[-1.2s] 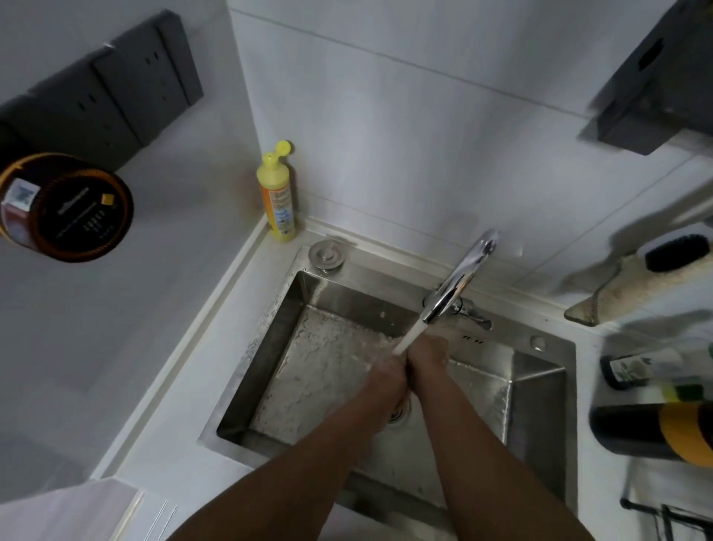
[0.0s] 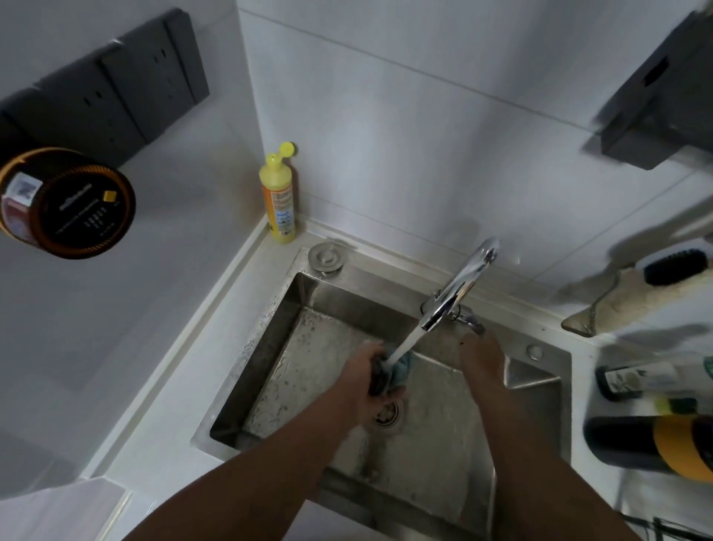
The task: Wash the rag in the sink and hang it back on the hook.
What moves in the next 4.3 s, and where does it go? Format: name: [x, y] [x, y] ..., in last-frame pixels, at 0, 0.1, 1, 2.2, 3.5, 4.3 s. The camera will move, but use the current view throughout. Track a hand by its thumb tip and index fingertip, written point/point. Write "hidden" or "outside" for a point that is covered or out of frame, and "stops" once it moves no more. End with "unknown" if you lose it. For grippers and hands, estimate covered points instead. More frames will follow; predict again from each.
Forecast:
blue-grey rag: [390, 374] [383, 367] [403, 375] [443, 368] [387, 447] outside
left hand: [388, 352]/[403, 359] [368, 342]/[400, 358] [334, 353]/[346, 368] [366, 364]/[375, 370] [441, 386]/[451, 394] outside
right hand: [468, 336]/[472, 332] [463, 342]/[468, 332] [415, 338]/[403, 361] [425, 349]/[416, 371] [434, 413]/[435, 391] outside

